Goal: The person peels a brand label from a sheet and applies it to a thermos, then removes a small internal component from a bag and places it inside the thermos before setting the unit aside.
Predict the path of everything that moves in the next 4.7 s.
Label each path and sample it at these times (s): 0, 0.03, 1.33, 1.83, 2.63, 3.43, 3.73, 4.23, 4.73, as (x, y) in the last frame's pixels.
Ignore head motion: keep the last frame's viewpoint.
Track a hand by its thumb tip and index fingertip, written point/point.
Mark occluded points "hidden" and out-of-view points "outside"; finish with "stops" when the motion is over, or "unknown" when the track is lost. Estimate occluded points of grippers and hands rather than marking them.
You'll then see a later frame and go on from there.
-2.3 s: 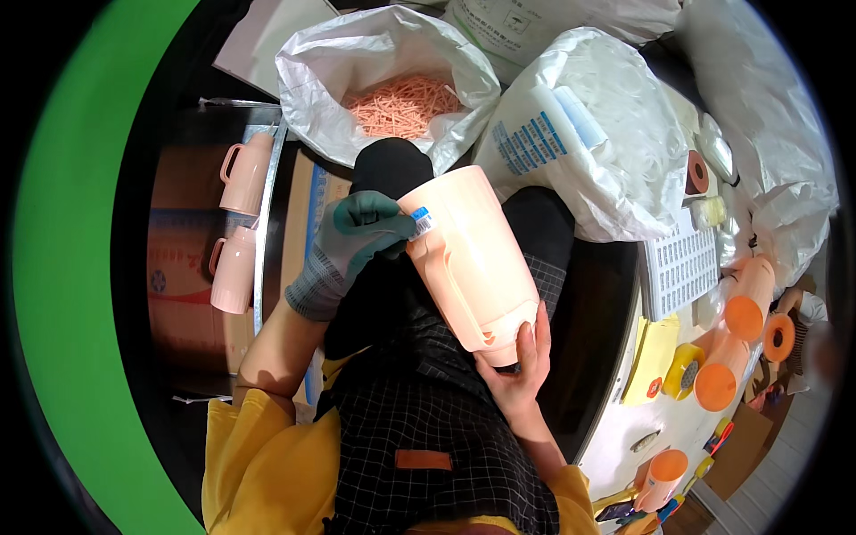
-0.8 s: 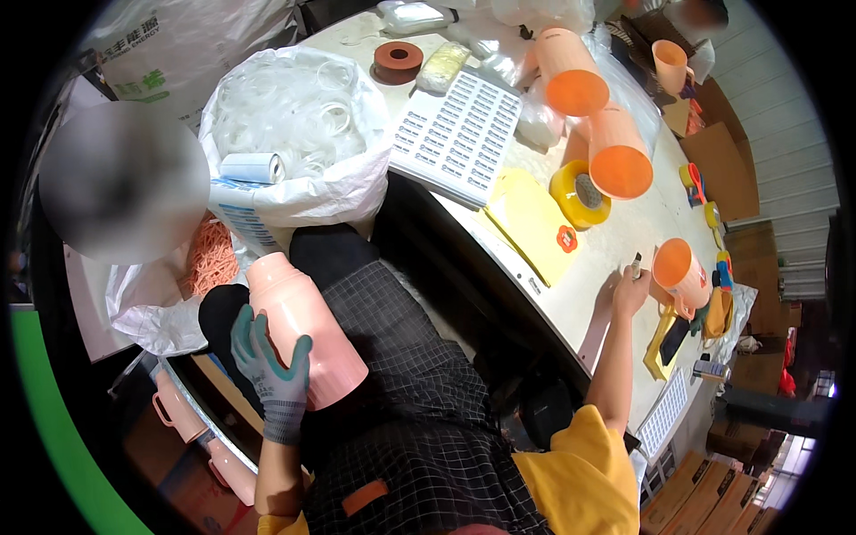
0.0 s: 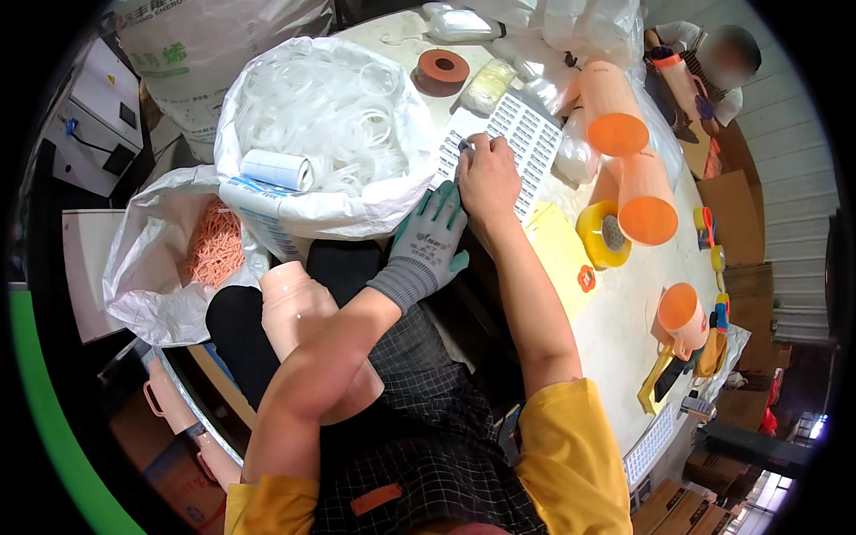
peach thermos shell: (316, 337) (316, 337) (322, 346) (317, 350) (325, 344) (325, 344) (325, 344) (327, 359) (340, 347)
small metal knife: (467, 146) (466, 146) hidden (346, 340) (589, 306) (629, 298) (498, 307) (363, 370) hidden
orange flower sticker: (586, 278) (586, 278) (586, 278) (586, 278) (586, 278) (644, 280) (485, 276) (301, 371) (309, 372)
left hand: (465, 256)/(457, 207) (465, 256)/(458, 206) (332, 378)/(321, 361) (329, 381)/(316, 364) (433, 296)/(440, 251) (550, 314)/(566, 276) (479, 435)/(473, 405) (365, 423)/(305, 396) (377, 418)/(318, 385)
right hand: (466, 156)/(473, 146) (466, 155)/(472, 144) (353, 340)/(328, 327) (347, 343)/(330, 324) (587, 304)/(592, 300) (623, 302)/(634, 286) (492, 316)/(494, 286) (348, 384)/(319, 372) (346, 391)/(326, 375)

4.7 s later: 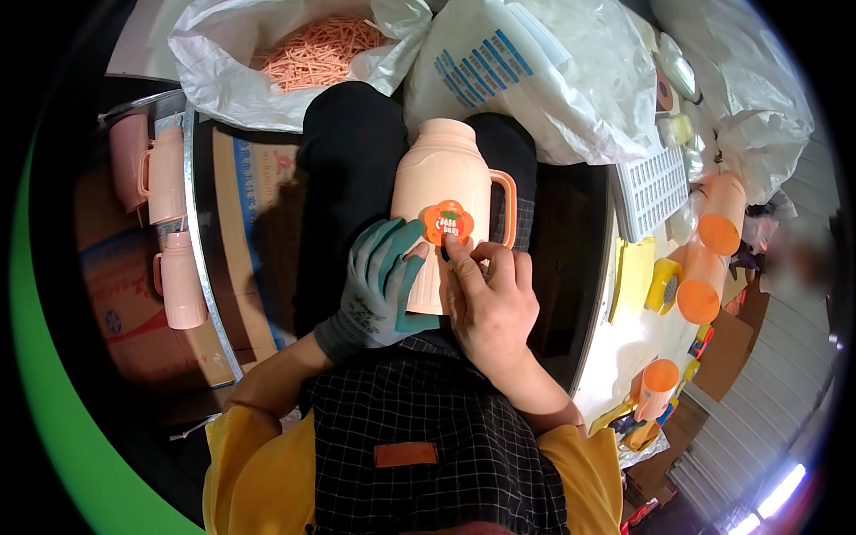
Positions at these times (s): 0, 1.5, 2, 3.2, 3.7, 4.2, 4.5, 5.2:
peach thermos shell: (443, 217) (731, 310) (707, 336) stops
peach thermos shell: (181, 281) (181, 281) (181, 281) (181, 281) (175, 289) (459, 238) (437, 246) (359, 64)
small metal knife: hidden hidden (624, 303) hidden hidden (633, 331) stops
peach plastic sprue stick: hidden hidden hidden hidden hidden (588, 265) (416, 316) hidden
left hand: (441, 308)/(426, 242) (444, 288)/(468, 263) (445, 290)/(467, 266) (218, 269)/(198, 270) (169, 297)/(176, 305) (338, 229)/(318, 192) (454, 296)/(448, 255) (377, 142)/(269, 50)
right hand: (450, 265)/(454, 237) (728, 327)/(727, 336) (610, 294)/(621, 290) (655, 309)/(643, 304) (584, 199)/(606, 181) (508, 342)/(548, 177) (401, 282)/(456, 207) (350, 146)/(354, 46)

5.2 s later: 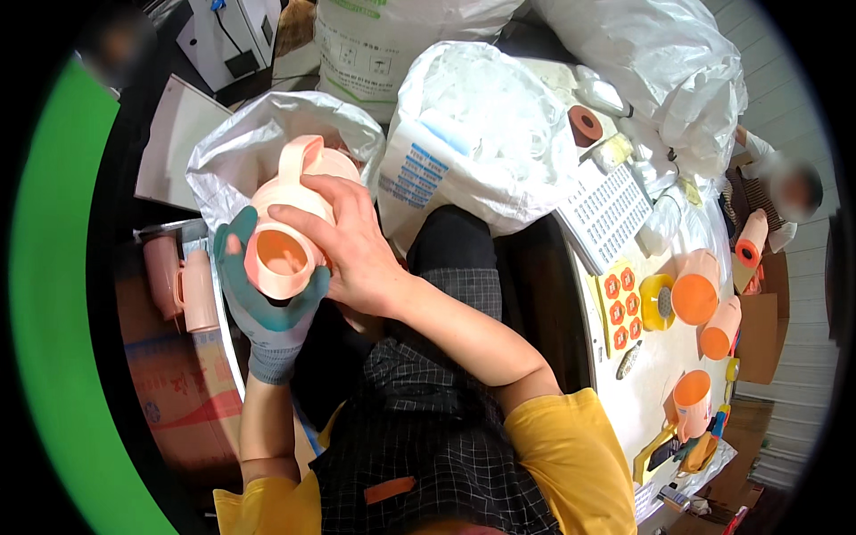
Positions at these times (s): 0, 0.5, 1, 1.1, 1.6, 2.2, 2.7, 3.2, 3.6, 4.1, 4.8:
peach thermos shell: (297, 214) (366, 288) (385, 289) (394, 293) (389, 286) (398, 294) (418, 337) (417, 337) (417, 337) (429, 307) (392, 315)
blue and white label: hidden hidden hidden hidden hidden hidden hidden hidden hidden (424, 291) (335, 292)
translucent plastic ring: hidden (447, 155) (463, 165) (391, 238) (380, 282) (392, 290) hidden hidden hidden hidden hidden
left hand: (319, 266)/(233, 225) (370, 320)/(324, 263) (410, 318)/(344, 244) (404, 323)/(350, 253) (384, 316)/(368, 284) (377, 290)/(366, 278) (441, 391)/(448, 376) (411, 155)/(412, 139) (396, 208)/(393, 197) (413, 303)/(404, 292) (327, 300)/(317, 293)
right hand: (303, 271)/(278, 213) (436, 166)/(428, 154) (442, 171)/(445, 165) (407, 274)/(406, 253) (409, 346)/(401, 304) (398, 345)/(414, 317) (413, 177)/(420, 161) (429, 166)/(428, 153) (455, 204)/(454, 188) (456, 392)/(484, 316) (435, 384)/(433, 349)

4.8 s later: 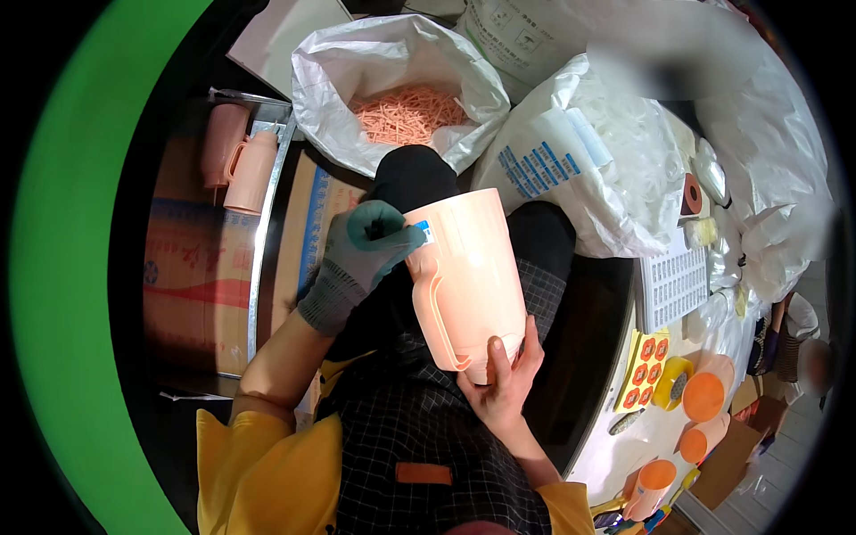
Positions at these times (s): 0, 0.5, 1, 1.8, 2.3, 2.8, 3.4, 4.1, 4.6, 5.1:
peach thermos shell: (468, 281) (475, 324) (478, 296) (482, 283) (482, 283) (473, 284) (475, 286) (469, 280) (504, 319) (504, 319)
small metal knife: (626, 423) (626, 423) (628, 413) (656, 253) (604, 272) (524, 298) (519, 289) (468, 328) (586, 369) (640, 385)
blue and white label: (423, 233) hidden hidden hidden hidden hidden hidden hidden (511, 355) hidden
brand name label: hidden hidden hidden hidden hidden (490, 279) (489, 277) (437, 259) hidden hidden
left hand: (411, 237)/(403, 225) (407, 313)/(404, 292) (487, 304)/(505, 279) (588, 310)/(611, 271) (595, 318)/(614, 284) (460, 324)/(471, 307) (471, 335)/(484, 330) (465, 207)/(468, 191) (590, 285)/(600, 264) (619, 358)/(627, 345)
right hand: (468, 363)/(499, 332) (498, 262)/(512, 237) (615, 414)/(633, 415) (644, 253)/(647, 257) (675, 275)/(677, 263) (498, 302)/(502, 279) (504, 299)/(503, 276) (442, 333)/(455, 304) (639, 384)/(641, 388) (633, 370)/(636, 382)

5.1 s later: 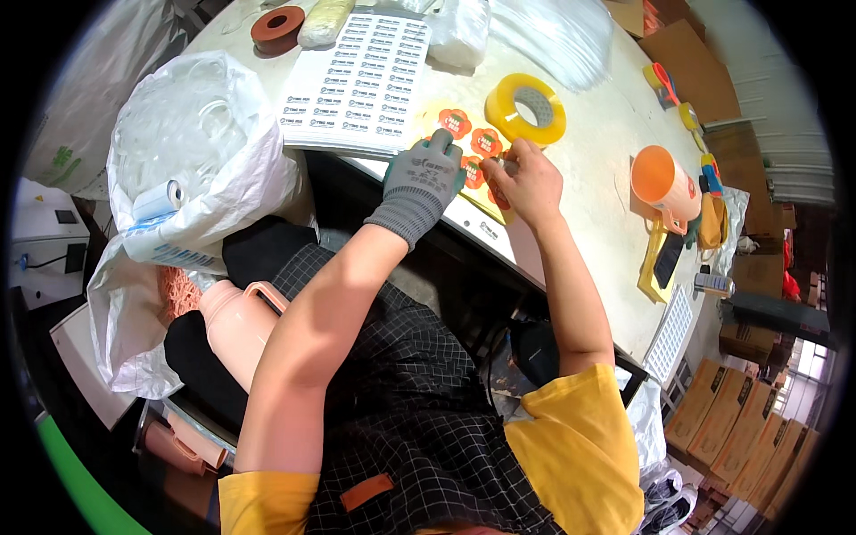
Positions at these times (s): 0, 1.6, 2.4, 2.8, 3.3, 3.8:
peach thermos shell: (243, 332) (248, 364) (234, 380) (588, 69) (609, 75) (630, 83)
peach thermos shell: (195, 437) (195, 437) (195, 437) (202, 444) (209, 452) (176, 450)
small metal knife: (508, 166) (273, 304) (358, 381) (426, 320) (514, 235) (580, 168)
orange flower sticker: hidden (260, 358) (214, 399) hidden hidden hidden
yellow sticker sheet: (471, 158) (445, 164) stops
left hand: (459, 175)/(450, 155) (332, 387)/(274, 377) (276, 414)/(224, 400) (249, 403)/(210, 389) (230, 460)/(239, 469) (205, 445)/(199, 447)
right hand: (488, 161)/(510, 161) (251, 346)/(261, 308) (320, 379)/(298, 356) (594, 113)/(604, 106) (504, 111)/(534, 84) (242, 372)/(206, 348)

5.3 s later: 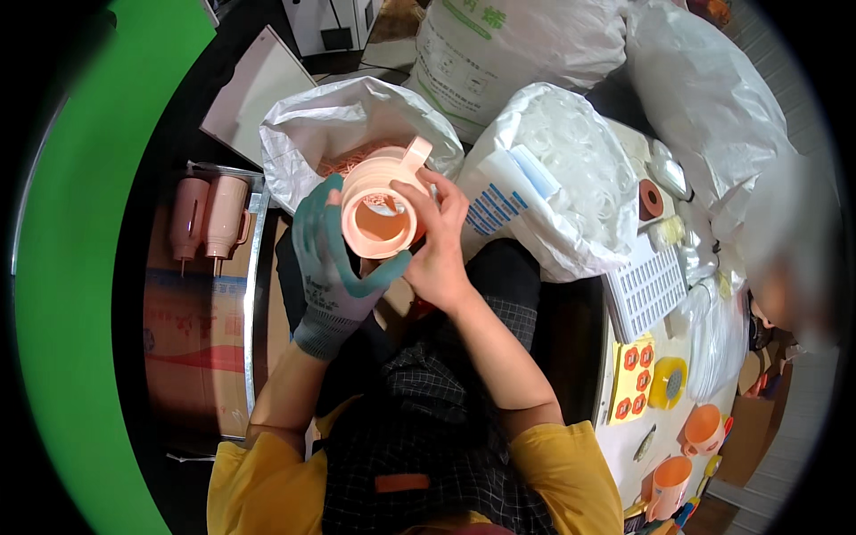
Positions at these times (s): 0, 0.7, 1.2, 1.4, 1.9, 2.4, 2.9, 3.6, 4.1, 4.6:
peach thermos shell: (384, 203) (475, 332) (477, 327) (455, 319) (455, 307) (460, 327) (461, 332) (464, 361) (464, 361) (481, 343)
blue and white label: hidden hidden hidden hidden hidden hidden hidden hidden (506, 237) (490, 328)
translucent plastic ring: hidden (609, 206) (492, 323) (470, 327) (449, 309) (460, 327) (465, 332) hidden hidden hidden
strip of blue labels: (492, 209) (492, 209) (492, 209) (492, 209) (492, 209) (492, 209) (492, 209) (513, 206) (495, 210) (495, 210)
left hand: (400, 251)/(337, 191) (479, 371)/(477, 301) (470, 365)/(476, 318) (451, 358)/(452, 342) (441, 350)/(444, 318) (449, 313)/(452, 298) (451, 320)/(454, 298) (507, 214)/(520, 190) (489, 241)/(492, 228) (475, 335)/(471, 321)
right hand: (381, 246)/(394, 190) (601, 207)/(609, 207) (511, 293)/(506, 274) (470, 331)/(476, 308) (443, 369)/(448, 337) (457, 361)/(473, 345) (471, 361)/(487, 345) (510, 219)/(511, 201) (524, 256)/(526, 234) (486, 423)/(520, 360)

